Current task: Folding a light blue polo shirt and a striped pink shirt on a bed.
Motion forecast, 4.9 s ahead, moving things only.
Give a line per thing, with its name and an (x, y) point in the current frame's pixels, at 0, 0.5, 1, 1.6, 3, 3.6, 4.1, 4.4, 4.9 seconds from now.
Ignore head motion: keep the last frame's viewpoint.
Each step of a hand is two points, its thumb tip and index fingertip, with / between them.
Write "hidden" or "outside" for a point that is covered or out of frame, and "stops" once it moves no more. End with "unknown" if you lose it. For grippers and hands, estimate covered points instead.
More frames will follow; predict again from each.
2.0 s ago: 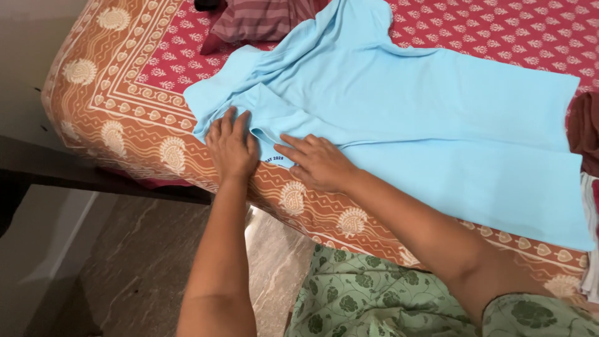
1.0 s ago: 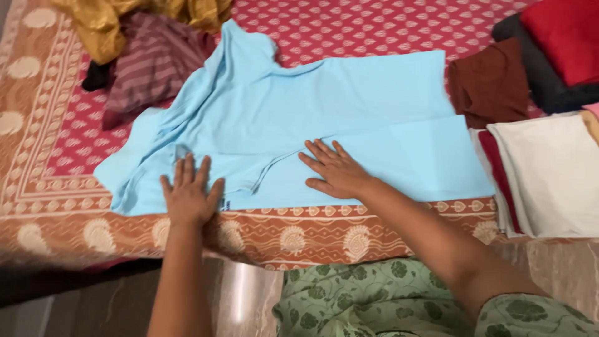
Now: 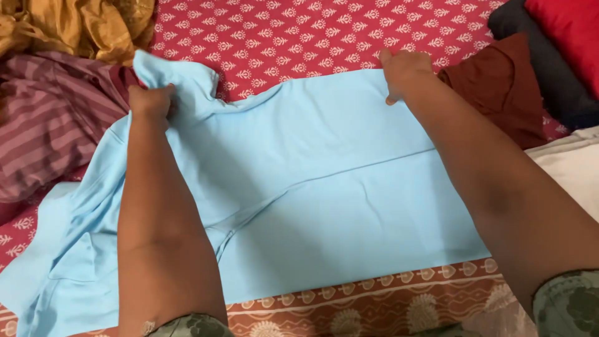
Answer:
light blue polo shirt: (276, 183) (254, 191) (237, 217) (236, 217) (242, 213) stops
left hand: (170, 86)/(158, 88) (84, 136)/(73, 124) (126, 257)/(112, 242) (85, 274)/(68, 271) (167, 185)/(166, 172) (266, 195)/(252, 168) (274, 197)/(242, 162) (294, 188)/(288, 166) (223, 208)/(206, 191)
right hand: (390, 105)/(389, 59) (413, 117)/(425, 106) (428, 177)/(422, 171) (434, 186)/(432, 182) (419, 134)/(406, 122) (316, 189)/(316, 155) (383, 152)/(411, 119) (382, 154)/(408, 122) (386, 157)/(407, 123)

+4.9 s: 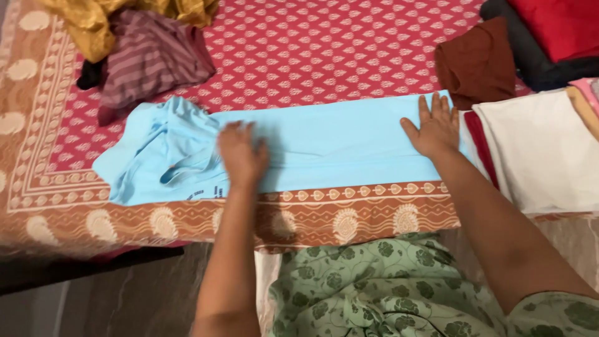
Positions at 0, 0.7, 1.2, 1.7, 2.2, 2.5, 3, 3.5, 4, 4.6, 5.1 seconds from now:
light blue polo shirt: (276, 152) (293, 154) (287, 153) (289, 152) (288, 154) (289, 153) (292, 150) (293, 149) (296, 151) (294, 149) (295, 143)
left hand: (262, 140)/(251, 124) (203, 190)/(200, 176) (180, 93)/(170, 112) (148, 112)/(147, 99) (129, 119)/(128, 109) (164, 139)/(163, 142) (185, 142)/(178, 145) (186, 134)/(180, 138) (175, 134)/(173, 139) (152, 150)/(153, 143) (196, 183)/(182, 166)
right hand: (402, 120)/(424, 95) (221, 187)/(200, 158) (227, 188)/(221, 174) (244, 196)/(237, 187) (246, 200)/(238, 189) (242, 197)/(227, 188) (226, 204)/(217, 196) (234, 203)/(224, 197) (236, 205)/(227, 199) (232, 204)/(228, 199) (263, 161)/(266, 145)

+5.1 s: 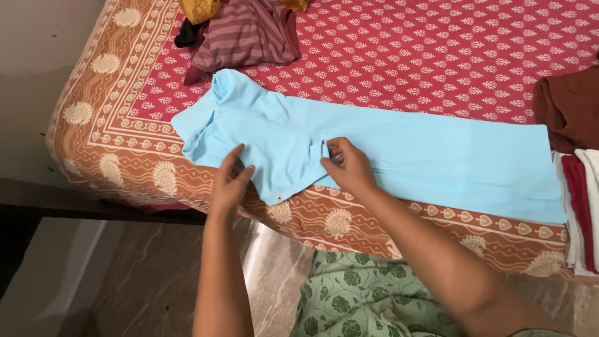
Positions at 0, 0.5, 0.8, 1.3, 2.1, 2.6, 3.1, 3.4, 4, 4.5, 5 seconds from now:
light blue polo shirt: (358, 150) (361, 153) (366, 156) (370, 156) (367, 158) (368, 159) (362, 158) (363, 157) (359, 153) stops
left hand: (253, 166)/(242, 147) (240, 191)/(245, 162) (245, 136)/(243, 125) (258, 127)/(254, 112) (249, 136)/(260, 128) (252, 141)/(260, 119) (287, 134)/(262, 108) (231, 104)/(220, 96) (229, 72)/(223, 74) (218, 76)/(208, 69) (217, 74)/(205, 69)
right hand: (323, 160)/(329, 145) (336, 164)/(322, 146) (329, 136)/(331, 134) (324, 143)/(338, 128) (334, 134)/(344, 123) (332, 149)/(330, 123) (308, 157)/(317, 129) (313, 157)/(321, 130) stops

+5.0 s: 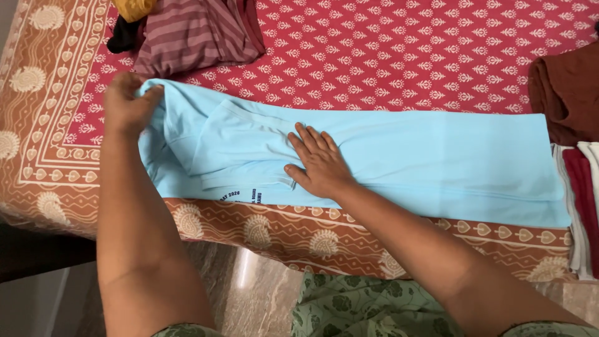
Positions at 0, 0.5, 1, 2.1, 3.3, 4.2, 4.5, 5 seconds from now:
light blue polo shirt: (332, 159) (331, 159) (331, 159) (318, 146) (345, 185) (332, 167) (331, 166) (323, 165)
left hand: (160, 87)/(146, 82) (237, 123)/(217, 96) (217, 129)/(178, 103) (330, 178)/(326, 158) (248, 154)/(262, 150) (271, 170)/(282, 141) (248, 179)/(261, 141) (244, 162)/(257, 126)
right hand: (287, 167)/(292, 135) (286, 169)/(292, 137) (334, 171)/(334, 144) (521, 160)/(546, 114) (334, 145)/(330, 84) (376, 179)/(383, 151) (373, 182)/(381, 150) (373, 190)/(383, 157)

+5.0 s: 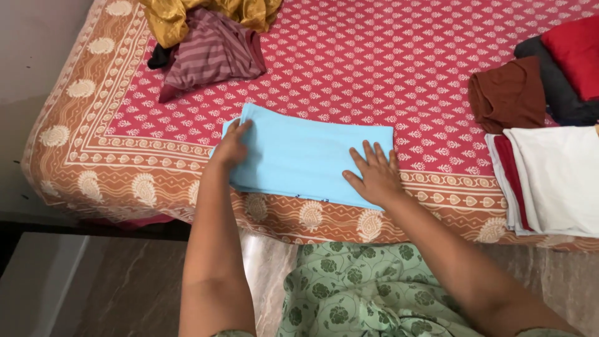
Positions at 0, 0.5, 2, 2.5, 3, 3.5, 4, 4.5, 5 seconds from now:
light blue polo shirt: (307, 157) (311, 157) (379, 161) (383, 164) (380, 166) (382, 164) (415, 110) (396, 163) (394, 159)
left hand: (241, 150)/(254, 122) (278, 148)/(271, 129) (338, 140)/(346, 147) (369, 150)/(367, 145) (365, 147)/(348, 145) (368, 156)/(369, 135) (332, 142)/(331, 137) (328, 152)/(322, 149) (354, 145)/(351, 142)
right hand: (345, 173)/(355, 148) (387, 161)/(405, 143) (347, 187)/(349, 144) (402, 155)/(414, 131) (383, 163)/(394, 137) (415, 161)/(430, 156) (428, 106)/(435, 75) (418, 220)/(404, 189) (389, 169)/(403, 144)

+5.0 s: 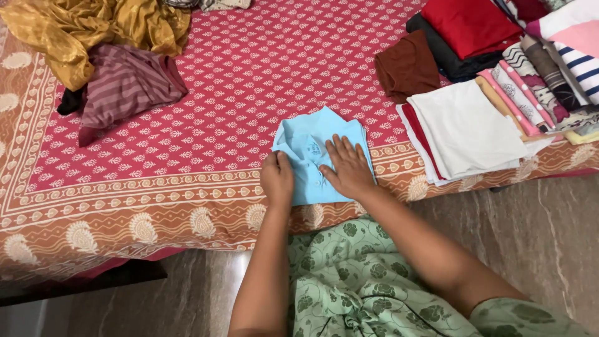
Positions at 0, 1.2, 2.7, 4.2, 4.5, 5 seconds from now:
left hand: (281, 153)/(280, 150) (311, 113)/(311, 96) (333, 127)/(332, 116) (281, 130)/(266, 122) (272, 143)/(265, 147) (261, 157)/(261, 149)
right hand: (322, 167)/(330, 141) (344, 155)/(334, 132) (358, 147)/(362, 127) (335, 130)/(335, 117) (308, 120)/(308, 118) (319, 117)/(317, 112)

